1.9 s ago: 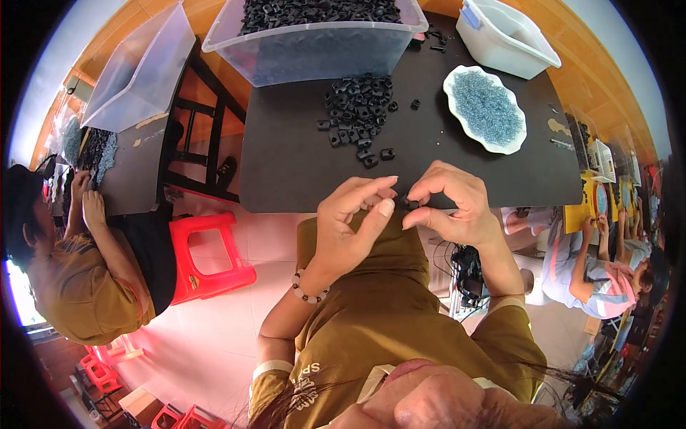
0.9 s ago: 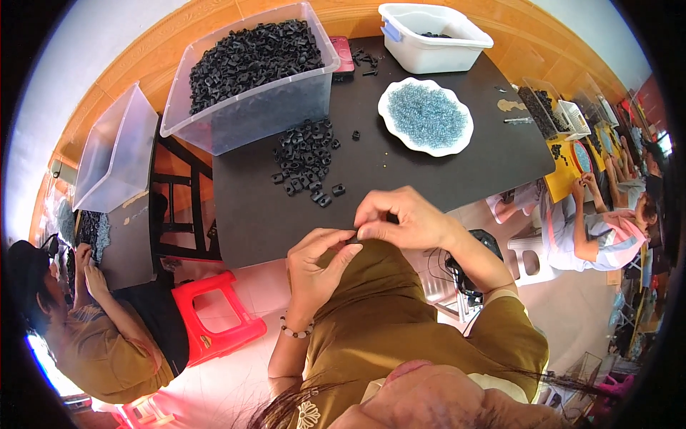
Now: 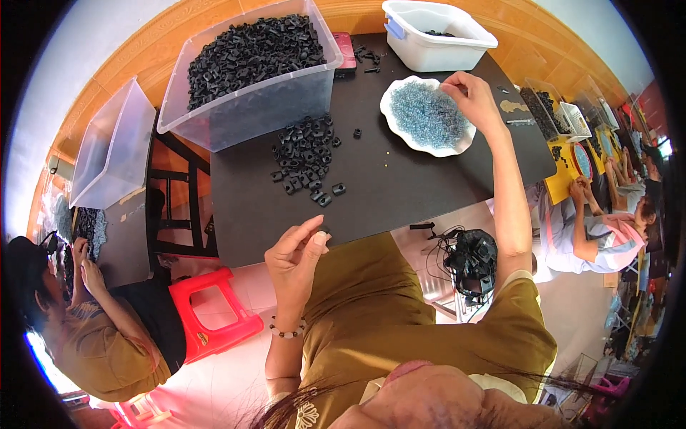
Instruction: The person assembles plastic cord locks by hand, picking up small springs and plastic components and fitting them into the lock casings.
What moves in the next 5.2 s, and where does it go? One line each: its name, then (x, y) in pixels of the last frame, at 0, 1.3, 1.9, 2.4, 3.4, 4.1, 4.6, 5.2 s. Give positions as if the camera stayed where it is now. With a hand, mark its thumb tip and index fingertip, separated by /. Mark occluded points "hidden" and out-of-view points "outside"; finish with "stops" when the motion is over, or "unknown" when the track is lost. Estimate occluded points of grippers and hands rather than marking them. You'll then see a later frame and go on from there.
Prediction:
black cord lock casing: (325, 235) (334, 231) (341, 240) (350, 248) (334, 259) (334, 253) (344, 259) (349, 264)
black cord lock plunger: (337, 142) (337, 142) (337, 142) (337, 142) (336, 140) (344, 244) (347, 256) (351, 262)
small metal spring: (441, 87) (348, 233) (344, 240) (352, 248) (336, 258) (337, 252) hidden hidden
left hand: (322, 235)/(321, 219) (324, 230)/(338, 222) (328, 240)/(340, 235) (333, 247)/(348, 243) (334, 267)/(337, 252) (341, 263)/(332, 242) (350, 266)/(342, 247) (347, 270)/(344, 256)
right hand: (446, 87)/(448, 87) (354, 234)/(356, 228) (352, 245)/(354, 239) (352, 256)/(351, 241) (344, 139)/(343, 133) (350, 243)/(350, 235) (352, 254)/(361, 251) (351, 264)/(364, 261)

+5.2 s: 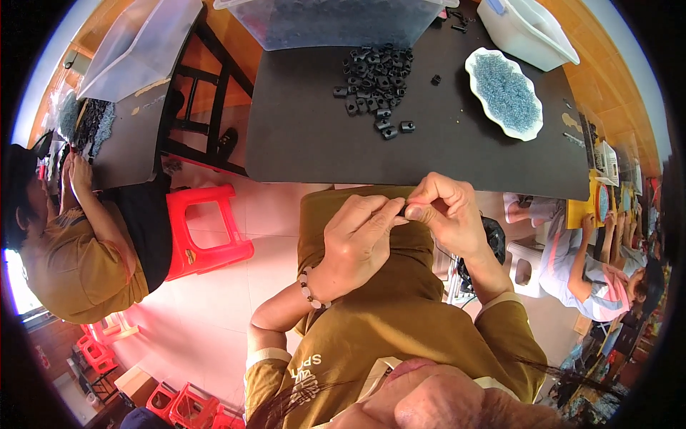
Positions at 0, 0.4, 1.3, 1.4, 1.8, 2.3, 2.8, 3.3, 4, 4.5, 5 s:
black cord lock casing: (401, 211) (395, 201) (413, 208) (413, 211) (409, 206) (423, 169) (515, 12) hidden hidden hidden hidden
black cord lock plunger: (406, 209) (402, 201) (422, 204) (422, 208) (419, 201) hidden hidden hidden hidden hidden hidden
black cord lock casing: (407, 127) (407, 127) (407, 127) (407, 127) (407, 127) (407, 127) (407, 127) (408, 127) (413, 162) (402, 167) (407, 166)
left hand: (394, 216)/(401, 200) (393, 208)/(398, 191) (410, 218)/(413, 198) (409, 220)/(412, 199) (406, 216)/(407, 198) (419, 185)/(418, 163) (408, 165)/(412, 148) (399, 168)/(408, 158) (408, 179)/(411, 146) (402, 174)/(403, 154) (405, 176)/(407, 154)
right hand: (403, 211)/(418, 212) (406, 196)/(411, 201) (436, 187)/(394, 203) (432, 192)/(394, 206) (435, 184)/(392, 199) (430, 169)/(434, 165) (517, 12)/(514, 11) (414, 129)/(415, 116) (420, 171)/(420, 154) (522, 95)/(525, 90) (511, 75)/(510, 72)

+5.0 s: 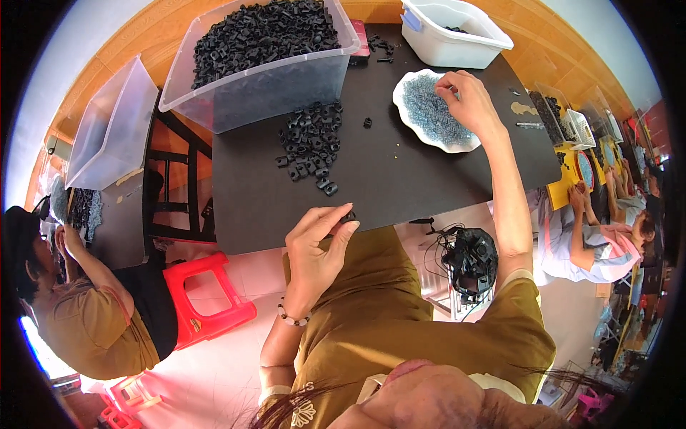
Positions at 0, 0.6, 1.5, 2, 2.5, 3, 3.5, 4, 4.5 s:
black cord lock casing: (348, 217) (348, 218) (348, 227) (339, 227) (327, 228) (328, 227) (327, 228) (341, 231) (350, 234)
black cord lock plunger: (368, 122) (368, 122) (368, 122) (368, 122) (365, 125) (358, 146) (364, 140) (358, 227) (364, 229)
small metal spring: hidden (433, 87) (355, 223) (347, 224) (336, 224) (337, 223) (336, 224) hidden hidden
left hand: (353, 224)/(349, 204) (353, 225)/(348, 206) (358, 234)/(351, 214) (349, 237)/(345, 217) (338, 235)/(333, 217) (338, 233)/(335, 215) (337, 234)/(334, 216) (351, 239)/(344, 220) (356, 241)/(351, 223)
right hand: (441, 90)/(441, 87) (440, 85)/(441, 85) (361, 220)/(368, 215) (366, 168)/(374, 163) (367, 124)/(373, 119) (365, 145)/(367, 138) (369, 141)/(369, 135) (364, 220)/(358, 220) (371, 225)/(366, 222)

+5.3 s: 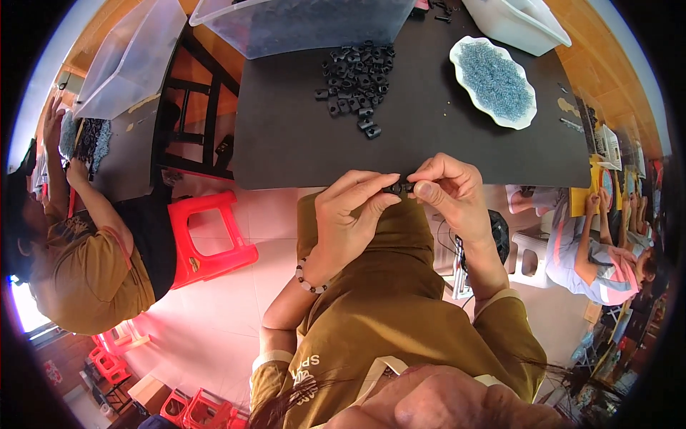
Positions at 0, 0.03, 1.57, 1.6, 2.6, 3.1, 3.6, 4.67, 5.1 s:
black cord lock casing: (394, 188) (394, 188) (399, 203) (398, 203) (389, 199) (391, 197) (390, 198) (393, 205) (395, 202)
black cord lock plunger: (407, 187) (407, 187) (402, 202) stops
left hand: (396, 196)/(393, 174) (396, 197)/(394, 174) (382, 212)/(395, 192) (380, 212)/(394, 192) (387, 202)/(388, 187) (390, 202)/(390, 185) (393, 206)/(391, 188) (383, 210)/(391, 193) (383, 206)/(391, 191)
right hand: (417, 187)/(412, 182) (416, 187)/(411, 183) (402, 199)/(409, 202) (402, 198)/(409, 201) (400, 196)/(404, 199) (406, 193)/(405, 193) (408, 192)/(405, 192) (399, 200)/(406, 204) (400, 195)/(409, 199)

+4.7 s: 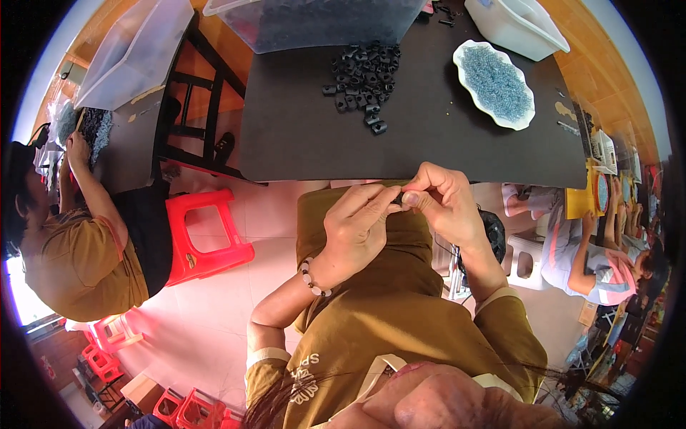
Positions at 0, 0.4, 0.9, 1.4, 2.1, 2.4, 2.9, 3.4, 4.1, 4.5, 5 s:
black cord lock casing: (398, 198) (400, 195) (391, 177) (397, 185) (385, 161) (335, 107) (318, 90) (318, 96) stops
black cord lock plunger: (403, 197) (404, 194) (397, 174) (403, 182) (394, 159) (400, 115) (395, 104) stops
left hand: (387, 204)/(396, 186) (388, 199)/(397, 184) (384, 182)/(390, 164) (388, 188)/(394, 173) (385, 171)/(385, 158) (325, 108)/(345, 102) (303, 88)/(327, 84) (303, 98)/(323, 93) stops
right hand: (403, 194)/(410, 198) (405, 189)/(413, 193) (402, 172)/(403, 175) (404, 177)/(413, 184) (397, 158)/(410, 163) (403, 119)/(412, 109) (399, 84)/(405, 79) (402, 85)/(400, 79) (410, 86)/(401, 76) (400, 96)/(397, 87) (404, 95)/(403, 86)

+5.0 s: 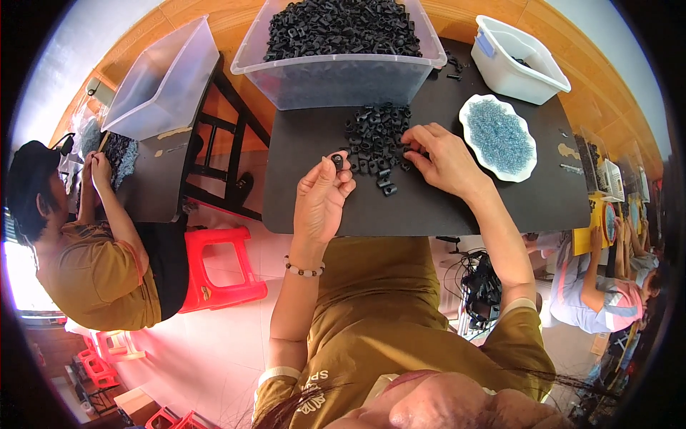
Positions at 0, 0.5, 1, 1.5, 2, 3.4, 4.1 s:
black cord lock casing: (337, 162) (350, 165) (385, 191) (408, 228) (413, 236) (415, 252) (409, 244)
black cord lock plunger: (405, 148) (408, 141) (426, 176) (423, 228) (423, 234) (422, 251) (417, 242)
left hand: (322, 161)/(342, 155) (338, 168)/(350, 155) (375, 199)/(381, 181) (412, 237)/(412, 217) (415, 244)/(415, 225) (413, 257)/(417, 242) (410, 251)/(407, 235)
right hand: (413, 156)/(412, 147) (414, 147)/(414, 139) (432, 173)/(422, 167) (431, 226)/(424, 220) (428, 235)/(427, 231) (423, 255)/(429, 250) (420, 244)/(421, 244)

